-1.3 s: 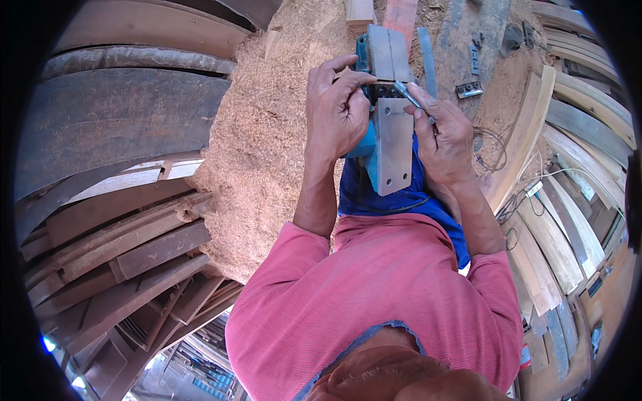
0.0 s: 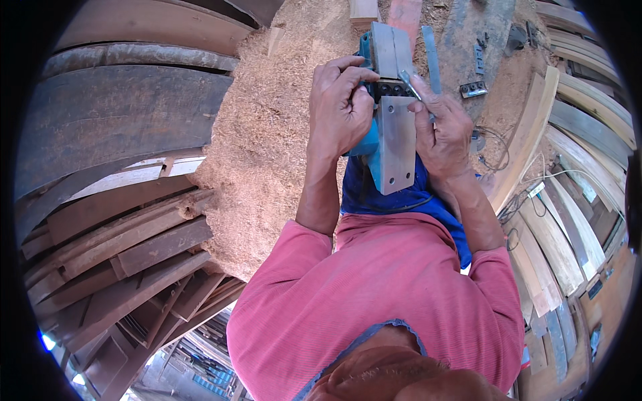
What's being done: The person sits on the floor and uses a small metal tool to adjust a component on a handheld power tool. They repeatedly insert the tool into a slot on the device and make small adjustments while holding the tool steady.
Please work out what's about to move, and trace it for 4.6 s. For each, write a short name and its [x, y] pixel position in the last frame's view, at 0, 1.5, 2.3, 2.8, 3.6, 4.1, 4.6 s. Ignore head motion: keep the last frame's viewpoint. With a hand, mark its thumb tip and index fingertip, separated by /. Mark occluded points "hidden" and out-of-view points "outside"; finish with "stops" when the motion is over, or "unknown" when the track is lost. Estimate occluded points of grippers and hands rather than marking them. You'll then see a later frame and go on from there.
small metal T-handle socket wrench: [415, 92] [414, 103] [464, 70] stops
steel try square with black handle: [433, 70] [433, 70] [433, 70] [452, 106] [456, 243] [418, 228] [420, 210]
left hand: [355, 91]/[371, 75] [379, 84]/[358, 54] [354, 87]/[367, 66] [361, 89]/[378, 71] [373, 86]/[385, 73] [368, 85]/[384, 70] [370, 86]/[384, 77]
right hand: [418, 111]/[410, 79] [406, 109]/[401, 93] [467, 73]/[463, 61] [462, 124]/[473, 122] [476, 204]/[470, 189] [448, 199]/[444, 191] [447, 200]/[441, 192]

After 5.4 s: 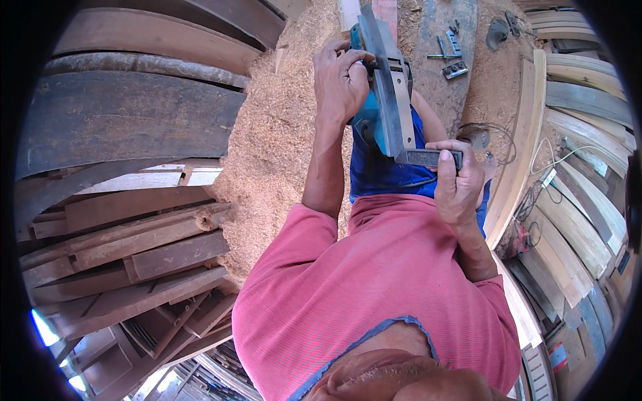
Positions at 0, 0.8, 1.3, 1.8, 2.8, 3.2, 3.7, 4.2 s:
steel try square with black handle: [390, 98] [384, 91] [386, 90] [385, 88] [383, 88] [380, 89] [382, 89] [377, 87]
left hand: [356, 66]/[368, 58] [360, 66]/[371, 59] [358, 63]/[369, 54] [361, 66]/[371, 59] [359, 57]/[368, 55] [367, 62]/[354, 49] [358, 56]/[353, 45] [350, 66]/[367, 59]

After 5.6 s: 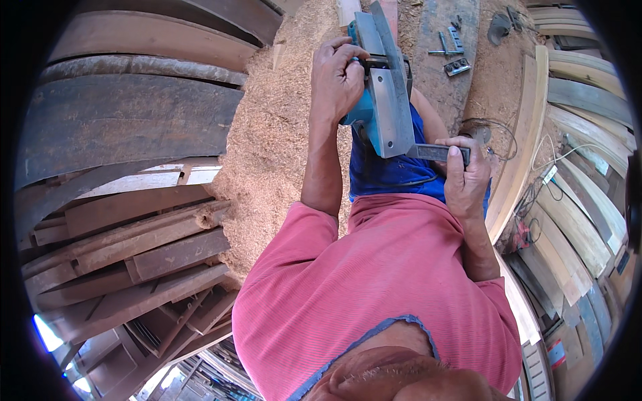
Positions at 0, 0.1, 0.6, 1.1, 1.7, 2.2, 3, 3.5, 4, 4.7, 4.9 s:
steel try square with black handle: [401, 92] [401, 92] [402, 93] [417, 88] [411, 90] [412, 91] [412, 90] [423, 57] [412, 47] stops
left hand: [350, 66]/[363, 55] [350, 67]/[365, 57] [350, 66]/[364, 58] [346, 64]/[362, 54] [349, 67]/[365, 57] [349, 65]/[362, 55] [348, 66]/[364, 57] [358, 66]/[341, 46] [346, 68]/[337, 56] stops
right hand: [453, 145]/[446, 141] [452, 146]/[445, 141] [452, 145]/[445, 141] [463, 140]/[456, 136] [458, 142]/[451, 138] [457, 142]/[450, 138] [457, 141]/[450, 138] [460, 94]/[457, 93] [465, 92]/[469, 82] [445, 59]/[443, 53] [443, 49]/[443, 47]

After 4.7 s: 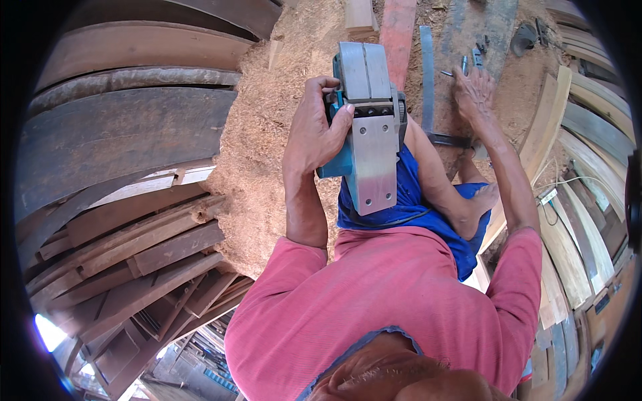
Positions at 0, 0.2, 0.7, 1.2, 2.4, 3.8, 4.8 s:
small metal T-handle socket wrench: [463, 71] [464, 75] [410, 120] [401, 119] [408, 120] [366, 125] [361, 131]
left hand: [348, 107]/[332, 83] [348, 106]/[333, 83] [357, 109]/[336, 80] [356, 110]/[338, 81] [330, 118]/[349, 100] [333, 117]/[351, 99] [357, 107]/[340, 73]
right hand: [460, 80]/[459, 73] [460, 75]/[461, 71] [424, 124]/[419, 113] [416, 125]/[414, 112] [413, 129]/[410, 103] [392, 132]/[380, 101] [390, 129]/[383, 112]

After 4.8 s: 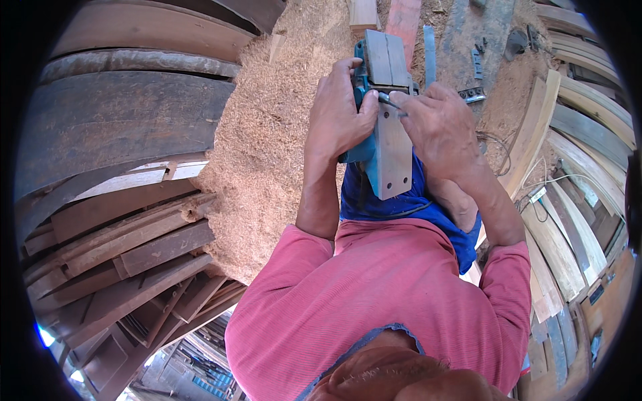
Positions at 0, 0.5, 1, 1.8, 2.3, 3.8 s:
small metal T-handle socket wrench: [395, 103] [452, 100] [427, 105] [462, 70] [464, 76] [464, 76]
steel try square with black handle: [430, 65] [430, 65] [430, 65] [430, 65] [441, 98] [451, 253]
left hand: [369, 94]/[353, 62] [364, 95]/[352, 63] [372, 95]/[355, 61] [355, 98]/[364, 75] [358, 101]/[377, 88] [362, 96]/[375, 83]
right hand: [404, 115]/[397, 98] [443, 101]/[440, 88] [430, 116]/[416, 93] [461, 80]/[457, 68] [452, 140]/[463, 128] [461, 197]/[458, 186]

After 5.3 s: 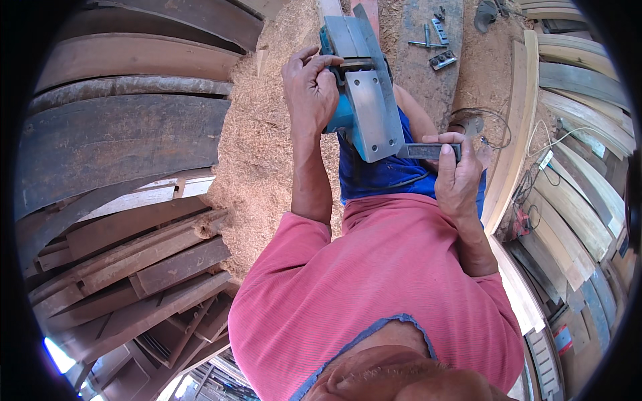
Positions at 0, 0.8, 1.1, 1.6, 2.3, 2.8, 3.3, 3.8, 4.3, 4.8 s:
steel try square with black handle: [388, 95] [389, 100] [391, 95] [387, 95] [388, 96] [376, 99] [365, 101] stops
right hand: [445, 144]/[439, 137] [445, 152]/[436, 144] [448, 146]/[442, 138] [444, 144]/[437, 137] [443, 145]/[435, 139] [439, 150]/[432, 141] [429, 154]/[422, 144] stops

